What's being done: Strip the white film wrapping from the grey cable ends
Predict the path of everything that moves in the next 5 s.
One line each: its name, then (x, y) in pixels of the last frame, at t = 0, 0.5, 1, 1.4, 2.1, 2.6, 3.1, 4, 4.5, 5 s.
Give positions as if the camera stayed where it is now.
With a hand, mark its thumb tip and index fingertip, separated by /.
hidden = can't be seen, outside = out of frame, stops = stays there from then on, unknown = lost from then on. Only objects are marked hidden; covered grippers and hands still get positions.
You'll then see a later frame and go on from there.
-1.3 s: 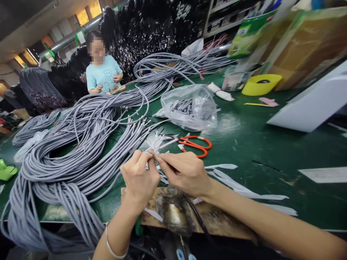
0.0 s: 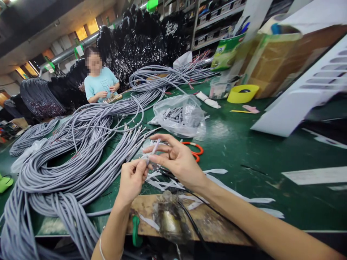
grey cable with film-wrapped end: (147, 160) (148, 160) (141, 160) (153, 161) (140, 156) (142, 157) (148, 158) (148, 160) (147, 164) (146, 159)
thin black pick: (179, 136) hidden hidden hidden hidden hidden hidden (169, 154) (166, 152) (162, 149)
left hand: (150, 158)/(150, 172) (151, 159)/(149, 171) (145, 156)/(145, 168) (155, 159)/(156, 171) (144, 156)/(146, 162) (146, 156)/(150, 154) (150, 160)/(147, 156) (143, 168)/(154, 171) (146, 167)/(149, 181) (151, 157)/(133, 161)
right hand: (150, 154)/(152, 138) (147, 159)/(147, 143) (161, 137)/(160, 138) (187, 119)/(185, 132) (152, 153)/(152, 158) (150, 157)/(149, 164) (152, 154)/(153, 165) (148, 157)/(155, 143) (163, 151)/(168, 133) (147, 156)/(154, 160)

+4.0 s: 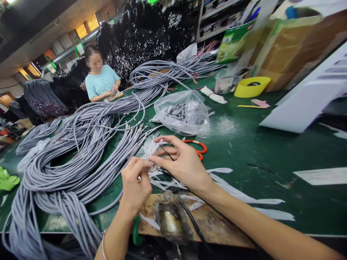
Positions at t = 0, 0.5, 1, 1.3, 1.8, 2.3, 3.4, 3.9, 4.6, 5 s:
grey cable with film-wrapped end: (147, 160) (146, 164) (144, 160) (147, 157) (137, 159) (143, 161) (142, 165) (146, 167) (149, 168) (149, 169)
thin black pick: (168, 154) (165, 152) (161, 150) hidden hidden hidden (145, 155) (148, 158) hidden hidden
left hand: (143, 168)/(153, 171) (145, 167)/(148, 181) (149, 158)/(131, 161) (143, 162)/(132, 155) (135, 163)/(139, 160) (141, 166)/(144, 162) (139, 165)/(144, 165) (144, 168)/(149, 166) (148, 172)/(152, 167) (151, 172)/(154, 167)
right hand: (147, 158)/(154, 143) (161, 151)/(167, 132) (145, 156)/(153, 160) (165, 130)/(172, 140) (156, 158)/(157, 162) (152, 161)/(155, 166) (144, 161)/(152, 169) (148, 156)/(156, 164) (155, 160)/(153, 164) (157, 153)/(158, 159)

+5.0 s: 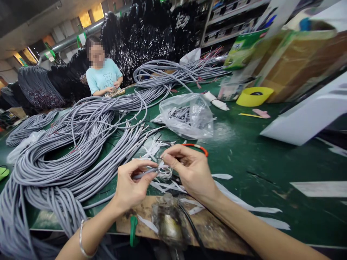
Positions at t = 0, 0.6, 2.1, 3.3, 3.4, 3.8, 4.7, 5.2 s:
grey cable with film-wrapped end: (153, 170) (160, 178) (142, 170) (151, 166) (152, 166) (143, 162) (142, 167) (134, 157)
thin black pick: hidden (195, 127) hidden hidden hidden hidden hidden (165, 199)
left hand: (155, 173)/(158, 168) (156, 186)/(165, 182) (147, 160)/(151, 165) (150, 168)/(154, 170) (149, 168)/(155, 169) (142, 165)/(146, 161) (146, 165)/(135, 171) (136, 157)/(125, 167)
right hand: (163, 154)/(164, 161) (198, 128)/(196, 132) (157, 159)/(159, 163) (163, 156)/(163, 163) (161, 155)/(164, 163) (156, 161)/(160, 168) (148, 169)/(156, 160) (151, 181)/(150, 184)

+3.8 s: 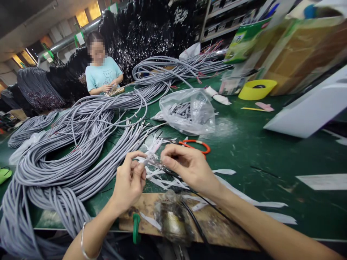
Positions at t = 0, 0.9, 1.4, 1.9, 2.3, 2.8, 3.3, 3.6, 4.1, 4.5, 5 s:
grey cable with film-wrapped end: (144, 160) (144, 164) (135, 154) (147, 163) (143, 172) (141, 159) (139, 158) (137, 158) (145, 169) (142, 158) (137, 163)
thin black pick: hidden hidden (167, 196) (171, 175) (176, 183) (177, 170) (178, 178) (179, 183) (171, 169) (173, 174) (176, 187)
left hand: (143, 163)/(147, 158) (148, 163)/(137, 169) (137, 154)/(126, 165) (146, 163)/(137, 173) (123, 147)/(113, 161) (149, 166)/(147, 156) (141, 159)/(140, 155) (140, 156)/(141, 158) (143, 157)/(143, 164) (143, 157)/(146, 156) (136, 150)/(135, 164)
right hand: (157, 158)/(162, 165) (150, 166)/(157, 157) (153, 178)/(152, 182) (148, 168)/(145, 152) (154, 163)/(148, 166) (154, 158)/(150, 162) (171, 148)/(164, 147) (154, 164)/(158, 156) (149, 162)/(147, 168) (149, 165)/(148, 167) (151, 167)/(149, 171)

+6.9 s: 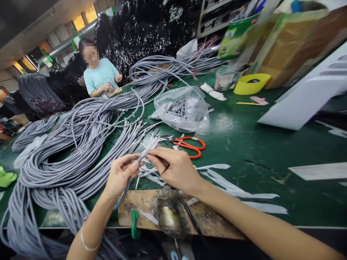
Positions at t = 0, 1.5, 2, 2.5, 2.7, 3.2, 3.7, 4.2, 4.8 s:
grey cable with film-wrapped end: (141, 157) (141, 165) (135, 167) (138, 163) (137, 161) (142, 163) (140, 166) (141, 165) (143, 163)
thin black pick: (164, 170) (165, 175) (184, 165) hidden hidden hidden hidden hidden hidden
left hand: (142, 162)/(142, 156) (145, 168)/(146, 173) (134, 168)/(138, 164) (136, 165)/(140, 162) (134, 164)/(139, 160) (138, 165)/(143, 161) (138, 166)/(141, 163) (139, 166)/(142, 164) (142, 167)/(145, 165)
right hand: (149, 155)/(144, 158) (153, 157)/(143, 161) (160, 148)/(155, 147) (156, 152)/(157, 146) (155, 152)/(165, 146) (151, 156)/(155, 161) stops

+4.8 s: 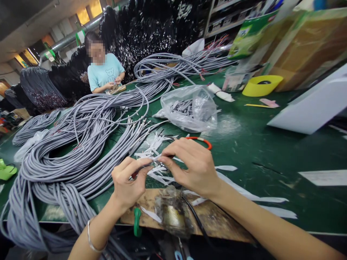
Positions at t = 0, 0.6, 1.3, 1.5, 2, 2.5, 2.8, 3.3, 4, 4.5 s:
grey cable with film-wrapped end: (150, 161) (154, 163) (154, 171) (148, 166) (146, 163) (142, 167) (148, 158) (142, 158) (154, 164) (147, 157)
thin black pick: hidden hidden hidden (206, 164) (180, 174) (185, 170) (189, 168) (194, 164) hidden hidden
left hand: (148, 165)/(151, 163) (148, 168)/(161, 165) (148, 175)/(144, 190) (147, 174)/(135, 186) (153, 165)/(154, 159) (117, 144)/(120, 147) (153, 167)/(156, 153) (142, 157)/(149, 159) (153, 167)/(157, 167) (144, 159)/(149, 161)
right hand: (158, 155)/(164, 161) (161, 153)/(162, 159) (184, 127)/(180, 137) (167, 160)/(160, 151) (154, 160)/(149, 165) (151, 161)/(152, 171) (147, 164)/(148, 170) (164, 148)/(160, 149) (153, 155)/(171, 169) (155, 152)/(158, 162)

